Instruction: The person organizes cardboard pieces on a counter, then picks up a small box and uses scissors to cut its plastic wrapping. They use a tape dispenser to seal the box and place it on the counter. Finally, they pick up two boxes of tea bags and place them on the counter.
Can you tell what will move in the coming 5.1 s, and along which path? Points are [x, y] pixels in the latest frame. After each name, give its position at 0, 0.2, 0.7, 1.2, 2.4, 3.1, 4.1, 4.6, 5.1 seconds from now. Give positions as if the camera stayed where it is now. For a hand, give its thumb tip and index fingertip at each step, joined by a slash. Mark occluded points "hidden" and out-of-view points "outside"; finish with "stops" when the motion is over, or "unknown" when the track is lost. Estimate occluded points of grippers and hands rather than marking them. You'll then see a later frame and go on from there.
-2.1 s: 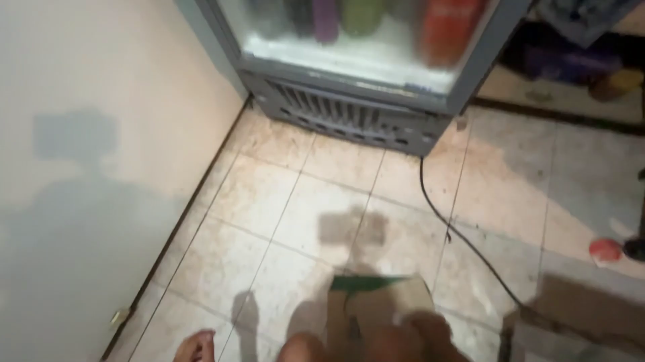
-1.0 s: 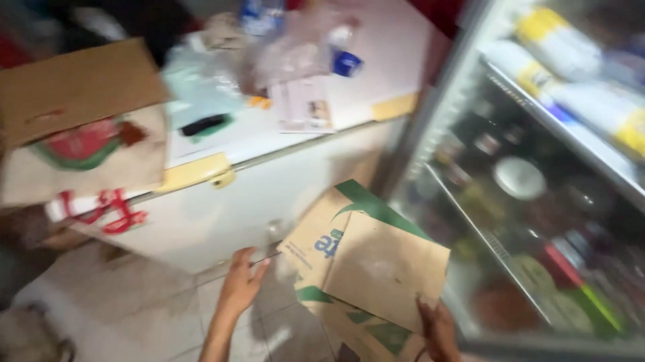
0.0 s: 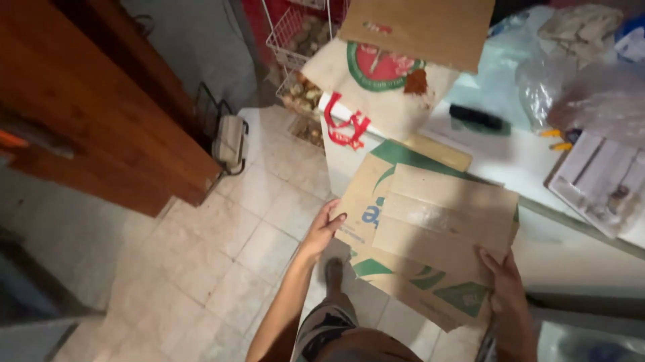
flattened cardboard pieces with green print: [428, 231] [416, 198] [492, 63] [416, 12] [415, 48] [548, 300] outside outside outside
plain brown cardboard piece with red logo: [418, 28] [418, 28] [418, 28] [353, 41] [506, 64] [477, 191] hidden hidden hidden
translucent plastic bag: [605, 106] [605, 106] [605, 106] [605, 106] [605, 106] [605, 106] outside outside [617, 88]
left hand: [344, 216]/[342, 201] [341, 183]/[337, 169] [361, 43]/[366, 44] [385, 43]/[374, 31] [370, 62]/[364, 49] [459, 162]/[462, 188] outside [611, 94]/[626, 97] [541, 102]/[537, 92]
right hand: [481, 250]/[492, 233] [464, 215]/[473, 208] [530, 87]/[542, 83] [445, 3]/[456, 11] [470, 87]/[470, 90] [535, 360]/outside outside unknown

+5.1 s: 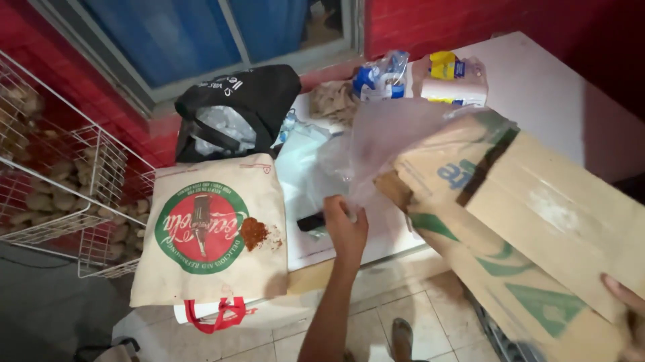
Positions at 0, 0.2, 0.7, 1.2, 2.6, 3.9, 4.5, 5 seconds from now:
flattened cardboard pieces with green print: [524, 226] [509, 233] [523, 218] [518, 217] [496, 221] [435, 147] [430, 152] [431, 133]
translucent plastic bag: [393, 141] [391, 139] [386, 137] [410, 121] [395, 149] [429, 134] [419, 142] [421, 126]
left hand: [359, 206]/[350, 204] [353, 197]/[354, 200] [370, 205]/[373, 208] [357, 137]/[355, 142] [455, 108]/[460, 120] [517, 154]/[508, 122] [375, 200]/[377, 191] [391, 208]/[392, 197]
right hand: [588, 324]/[602, 280] [588, 281]/[582, 262] [593, 255]/[577, 260] [594, 281]/[592, 257] [522, 250]/[533, 237] [455, 177]/[463, 172] [445, 165]/[459, 150] [458, 154]/[474, 142]

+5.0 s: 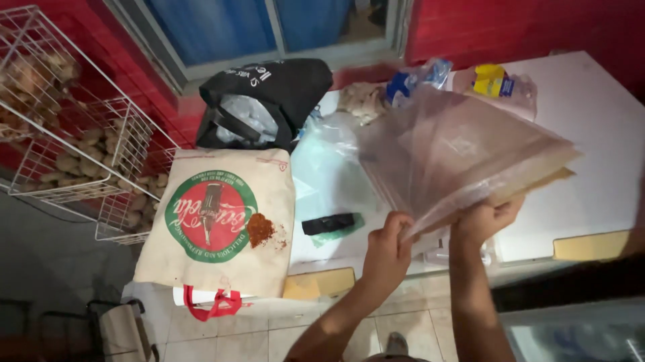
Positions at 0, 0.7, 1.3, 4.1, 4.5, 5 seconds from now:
flattened cardboard pieces with green print: [464, 161] [428, 178] [352, 194] hidden hidden hidden
translucent plastic bag: [453, 151] [421, 146] [340, 172] hidden hidden hidden
left hand: [405, 238]/[408, 227] [342, 170]/[343, 170] [283, 203]/[279, 202] unknown
right hand: [490, 189]/[511, 179] [415, 205]/[459, 198] [348, 218]/[355, 215] unknown

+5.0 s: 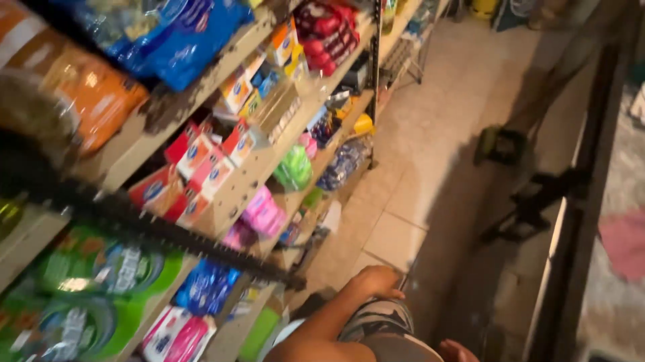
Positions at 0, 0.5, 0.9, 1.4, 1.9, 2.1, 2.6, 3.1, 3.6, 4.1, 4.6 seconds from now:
plastic-wrapped gold box of cigarette packs: [277, 113] [277, 113] [277, 113] [277, 113] [272, 112] [274, 108] [357, 132] [411, 112] [492, 105] [500, 85] [566, 50]
left hand: [403, 299]/[391, 287] [364, 173]/[354, 171] [349, 151]/[333, 157] [360, 187]/[341, 193] [361, 220]/[344, 223] [352, 194]/[337, 193] [335, 141]/[319, 136] [402, 121]/[391, 112] [492, 84]/[497, 91] [521, 60]/[534, 71] [593, 30]/[598, 37]
right hand: [458, 342]/[444, 332] [436, 166]/[426, 168] [386, 70]/[375, 76] [342, 84]/[330, 80] [294, 101]/[274, 90] [301, 101]/[281, 88] [356, 99]/[347, 100] [423, 74]/[413, 75] [504, 66]/[506, 62] [599, 25]/[606, 28] outside

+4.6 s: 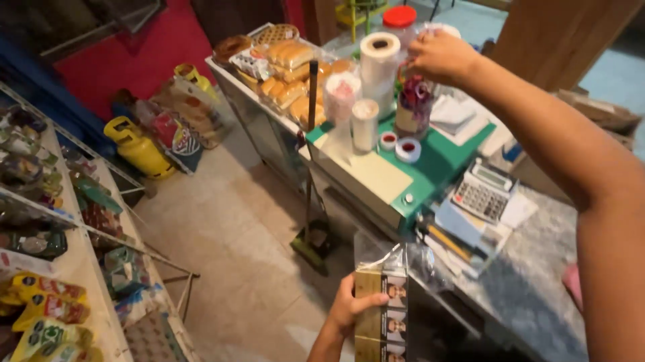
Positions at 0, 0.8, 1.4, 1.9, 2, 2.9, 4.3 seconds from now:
plastic-wrapped gold box of cigarette packs: [381, 317] [416, 231] [470, 289] [537, 286] [540, 288] [514, 292] [527, 269]
red-handled scissors: [413, 82] [589, 69] [598, 357] outside outside outside outside
left hand: [386, 297]/[383, 280] [420, 202]/[423, 183] [491, 271]/[523, 248] [565, 280]/[603, 256] [568, 287]/[607, 265] [545, 294]/[575, 285] [554, 272]/[586, 265]
right hand: [411, 75]/[405, 73] [613, 114]/[621, 87] outside outside outside outside outside

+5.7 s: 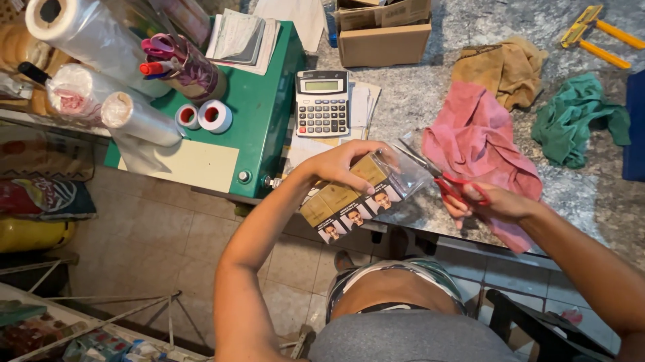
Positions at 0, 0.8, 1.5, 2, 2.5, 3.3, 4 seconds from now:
plastic-wrapped gold box of cigarette packs: [353, 201] [352, 200] [356, 194] [380, 169] [383, 174] [375, 187] [384, 194]
red-handled scissors: [443, 178] [434, 168] [465, 120] [484, 125] [486, 129] [411, 94] [390, 118]
left hand: [376, 195]/[398, 164] [374, 196]/[395, 166] [376, 187]/[396, 153] [397, 142]/[390, 115] [399, 159]/[381, 109] [360, 197]/[348, 132] [375, 200]/[367, 161]
right hand: [463, 185]/[465, 211] [461, 172]/[459, 201] [491, 133]/[471, 169] [421, 152]/[437, 125] [412, 147]/[419, 143] [434, 91]/[438, 72] [399, 201]/[410, 161]

